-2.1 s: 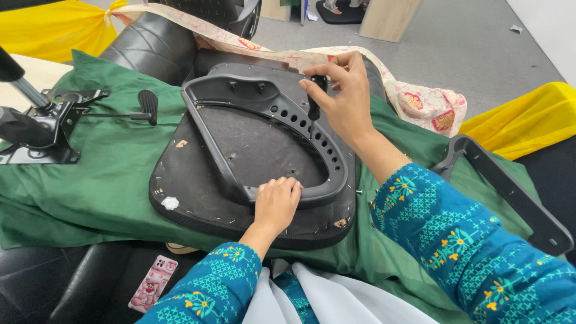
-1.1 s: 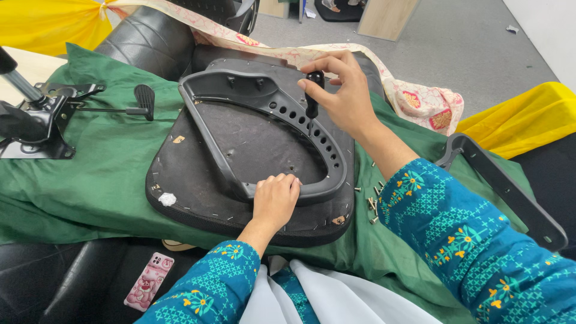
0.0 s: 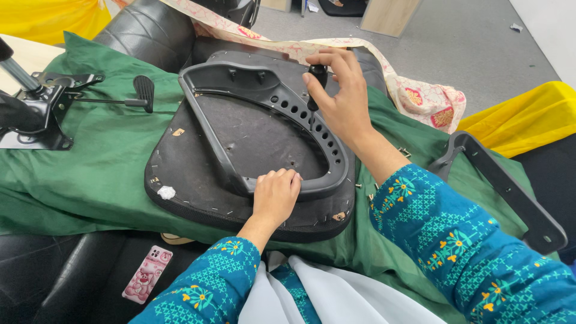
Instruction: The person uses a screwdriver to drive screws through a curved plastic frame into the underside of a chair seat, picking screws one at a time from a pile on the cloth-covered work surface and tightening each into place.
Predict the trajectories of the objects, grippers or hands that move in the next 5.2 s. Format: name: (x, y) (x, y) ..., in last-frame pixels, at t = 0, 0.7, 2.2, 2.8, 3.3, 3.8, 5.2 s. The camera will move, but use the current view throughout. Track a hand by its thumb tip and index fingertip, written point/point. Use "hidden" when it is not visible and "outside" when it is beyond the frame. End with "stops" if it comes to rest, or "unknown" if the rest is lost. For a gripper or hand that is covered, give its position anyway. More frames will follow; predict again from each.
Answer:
right hand: (308, 79)/(312, 62) (305, 76)/(312, 68) (298, 85)/(304, 70) (299, 80)/(307, 68) (310, 75)/(306, 64) (313, 75)/(309, 62) (293, 84)/(301, 72)

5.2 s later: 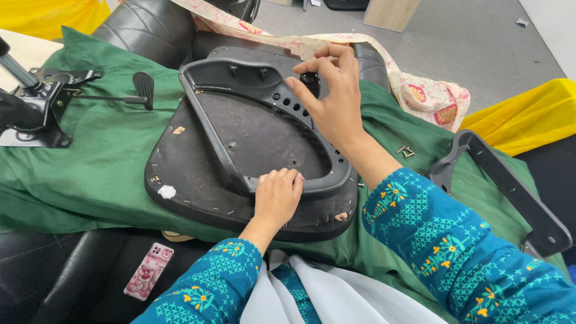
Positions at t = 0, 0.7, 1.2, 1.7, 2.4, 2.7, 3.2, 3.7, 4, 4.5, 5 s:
right hand: (295, 83)/(302, 72) (300, 80)/(302, 73) (299, 80)/(302, 74) (296, 84)/(302, 69) (295, 83)/(303, 72) (313, 78)/(307, 65) (311, 78)/(306, 65) (304, 82)/(302, 73) (308, 83)/(304, 68) (306, 85)/(301, 65) (295, 86)/(300, 75)

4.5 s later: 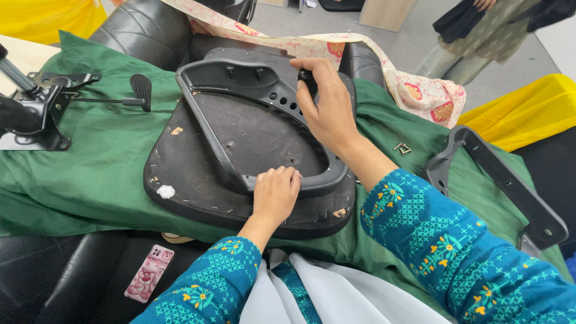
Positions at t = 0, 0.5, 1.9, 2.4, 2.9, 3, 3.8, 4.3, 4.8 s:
black-handled screwdriver: (308, 86) (306, 90) (307, 90) (302, 95) (307, 88) (313, 85) (349, 120) (344, 116) (343, 111)
left hand: (298, 174)/(295, 180) (298, 174)/(295, 179) (298, 175)/(297, 180) (298, 175)/(296, 181) (299, 176)/(296, 182) (299, 176)/(297, 181) (319, 138)/(318, 129) (325, 135)/(322, 134) (324, 138)/(321, 136)
right hand: (301, 84)/(296, 64) (291, 85)/(295, 74) (299, 84)/(297, 73) (285, 94)/(291, 82) (299, 94)/(296, 62) (303, 91)/(305, 57) (360, 117)/(362, 111) (350, 117)/(348, 113) (347, 119)/(345, 117)

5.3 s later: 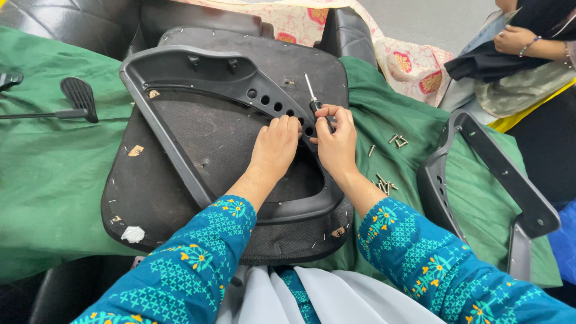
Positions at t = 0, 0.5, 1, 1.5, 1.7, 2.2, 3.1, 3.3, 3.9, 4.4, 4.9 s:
black-handled screwdriver: (317, 108) (317, 107) (315, 107) (307, 109) (299, 108) (309, 116) (313, 137) (334, 133) (369, 173) (359, 152) (338, 132)
small metal screw: hidden (300, 134) (299, 132) (279, 129) (278, 131) (288, 135) (294, 157) hidden hidden hidden hidden
left hand: (297, 135)/(294, 131) (299, 134)/(295, 133) (298, 131)/(294, 130) (274, 130)/(278, 130) (273, 133)/(280, 132) (281, 137)/(290, 137) (291, 157)/(293, 154) (306, 181)/(297, 170) (303, 177)/(295, 182) (298, 176)/(295, 176) (297, 177)/(300, 168)
right hand: (320, 117)/(319, 115) (319, 117)/(317, 116) (318, 118)/(317, 116) (313, 121)/(318, 97) (307, 120)/(313, 97) (295, 127)/(293, 128) (292, 145)/(294, 149) (311, 141)/(313, 145) (356, 180)/(358, 179) (350, 166)/(365, 144) (333, 131)/(354, 103)

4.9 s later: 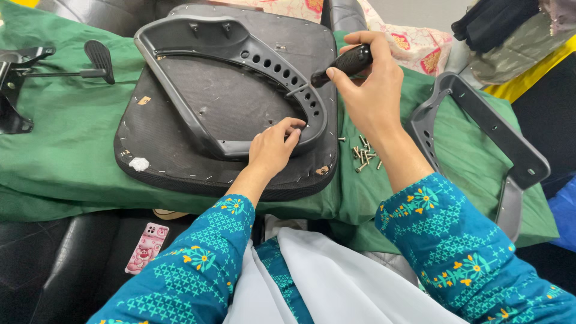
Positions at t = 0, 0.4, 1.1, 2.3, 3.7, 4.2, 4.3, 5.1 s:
black-handled screwdriver: (335, 71) (339, 72) (329, 73) (308, 78) (303, 76) (303, 74) (301, 76) (306, 74)
small metal screw: (306, 125) (307, 125) (307, 128) (301, 133) (296, 128) stops
left hand: (297, 133)/(301, 125) (298, 135)/(303, 123) (298, 135)/(303, 127) (313, 156)/(297, 137) (307, 153)/(289, 137) stops
right hand: (330, 70)/(349, 39) (330, 64)/(346, 20) (319, 64)/(324, 26) (292, 62)/(299, 48) (293, 45)/(295, 28) (301, 40)/(294, 27) (294, 55)/(299, 38) (305, 44)/(309, 24)

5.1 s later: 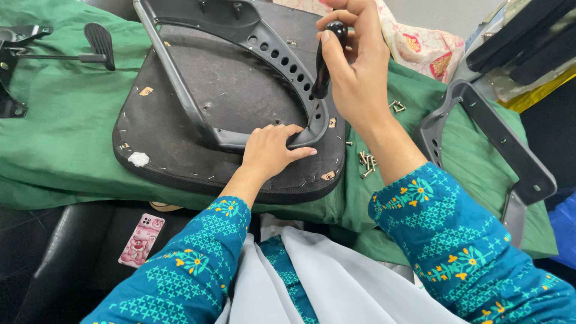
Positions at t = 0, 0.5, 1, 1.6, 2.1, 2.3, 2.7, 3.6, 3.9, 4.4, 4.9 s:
right hand: (328, 38)/(333, 16) (318, 35)/(320, 11) (315, 34)/(317, 21) (321, 29)/(319, 17) (312, 34)/(314, 27) (322, 43)/(315, 32) (312, 39)/(310, 22) (309, 44)/(323, 30) (328, 41)/(318, 28) (328, 46)/(323, 32) (324, 42)/(324, 24)

